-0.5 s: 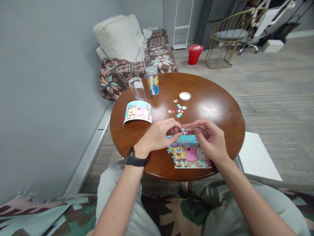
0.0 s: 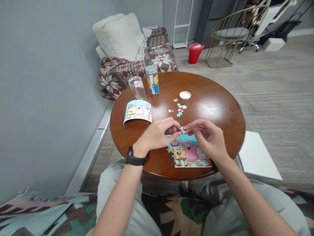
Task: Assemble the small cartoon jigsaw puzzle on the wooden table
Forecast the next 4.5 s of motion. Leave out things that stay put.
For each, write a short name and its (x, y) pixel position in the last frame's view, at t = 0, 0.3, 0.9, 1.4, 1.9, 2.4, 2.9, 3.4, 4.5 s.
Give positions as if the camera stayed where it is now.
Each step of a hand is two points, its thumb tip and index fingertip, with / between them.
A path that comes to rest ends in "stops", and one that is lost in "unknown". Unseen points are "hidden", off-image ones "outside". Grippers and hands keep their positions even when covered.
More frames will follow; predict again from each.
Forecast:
red and light-blue puzzle piece: (183, 130) (170, 147) (167, 149) (168, 149) (168, 150) (168, 150) (167, 149) (165, 152) (160, 157)
left hand: (179, 133)/(179, 131) (169, 148)/(168, 148) (164, 151)/(163, 150) (164, 151)/(163, 151) (165, 153)/(165, 152) (165, 153)/(163, 154) (165, 153)/(166, 149) (163, 155)/(165, 152) (158, 159)/(160, 158)

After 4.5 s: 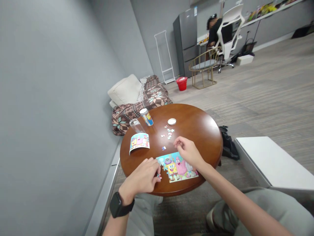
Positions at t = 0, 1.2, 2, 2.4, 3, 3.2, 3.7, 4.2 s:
red and light-blue puzzle piece: (159, 177) hidden (159, 144) stops
turquoise puzzle piece: (169, 130) (169, 128) (156, 158) (158, 162) (160, 167) (160, 167) (161, 170) (159, 174)
left hand: (157, 178)/(158, 176) (167, 132)/(169, 129) (156, 158)/(156, 159) (160, 165)/(161, 164) (160, 171)/(160, 168) (160, 174)/(163, 165) (161, 174)/(162, 170) (156, 173)/(158, 175)

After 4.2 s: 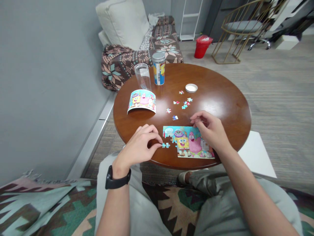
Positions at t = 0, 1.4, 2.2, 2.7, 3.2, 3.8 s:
turquoise puzzle piece: (165, 146) (164, 150) (171, 131) (174, 131) stops
cartoon reference picture sheet: (142, 100) (142, 100) (142, 100) (143, 108) stops
left hand: (160, 143)/(162, 145) (161, 132)/(164, 133) (149, 124)/(152, 114) (153, 124)/(151, 113) (155, 127)/(154, 116) (155, 126)/(155, 116)
right hand: (195, 120)/(190, 120) (169, 150)/(163, 152) (175, 131)/(171, 134) stops

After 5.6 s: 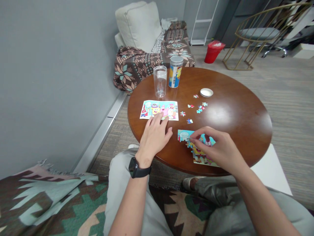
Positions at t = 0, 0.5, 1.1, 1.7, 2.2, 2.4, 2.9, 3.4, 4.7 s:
turquoise puzzle piece: (189, 140) (185, 140) (184, 142) stops
left hand: (170, 128)/(170, 118) (177, 136)/(175, 122) unknown
right hand: (192, 138)/(191, 139) (186, 140)/(184, 139) (186, 141)/(184, 140) (184, 145)/(183, 140) (185, 146)/(183, 141) (185, 146)/(183, 145) (183, 145)/(185, 141) (186, 147)/(184, 141) (187, 142)/(186, 142)

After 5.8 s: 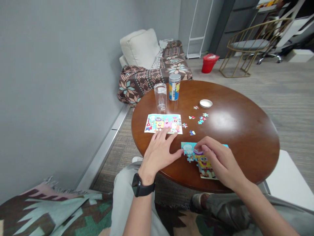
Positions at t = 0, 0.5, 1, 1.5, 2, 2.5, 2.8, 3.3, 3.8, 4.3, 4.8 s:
red and white puzzle piece: (196, 108) (196, 108) (196, 108) (196, 108) (196, 108) (196, 108) (196, 108) (194, 112) (194, 136) (194, 144) (193, 148)
left hand: (182, 150)/(179, 135) (180, 149)/(179, 134) (179, 148)/(177, 133) (179, 147)/(177, 133) (180, 148)/(178, 133) (176, 142)/(177, 133) (176, 142)/(177, 133) (176, 142)/(177, 133) (177, 143)/(178, 134) (182, 144)/(185, 144) (192, 147)/(193, 148)
right hand: (202, 146)/(197, 153) (214, 139)/(205, 149) (223, 134)/(215, 146) (228, 173)/(217, 162) (231, 166)/(216, 157) (200, 107)/(198, 109) (201, 109)/(198, 110) (196, 113)/(196, 115) (195, 137)/(192, 137) (195, 146)/(192, 145) (195, 148)/(197, 151)

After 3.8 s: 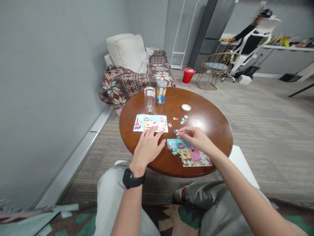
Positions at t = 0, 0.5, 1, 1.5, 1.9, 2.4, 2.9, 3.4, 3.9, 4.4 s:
red and white puzzle piece: (178, 133) (178, 140) (177, 143) (172, 148) (170, 149) (170, 151) (170, 150) (170, 149) hidden hidden
left hand: (164, 140)/(164, 132) (168, 140)/(170, 140) (176, 142)/(177, 143) (171, 148)/(172, 149) (171, 149)/(171, 151) (170, 152)/(171, 151) (168, 146)/(170, 142) (167, 138)/(167, 132) (165, 138)/(166, 133) (164, 138)/(165, 133)
right hand: (178, 134)/(176, 134) (179, 140)/(176, 141) (178, 143)/(180, 145) (179, 142)/(179, 143) (179, 142)/(179, 144) (179, 142)/(179, 144) (179, 141)/(178, 143) (182, 137)/(179, 144) (200, 130)/(195, 132) (181, 127)/(177, 123)

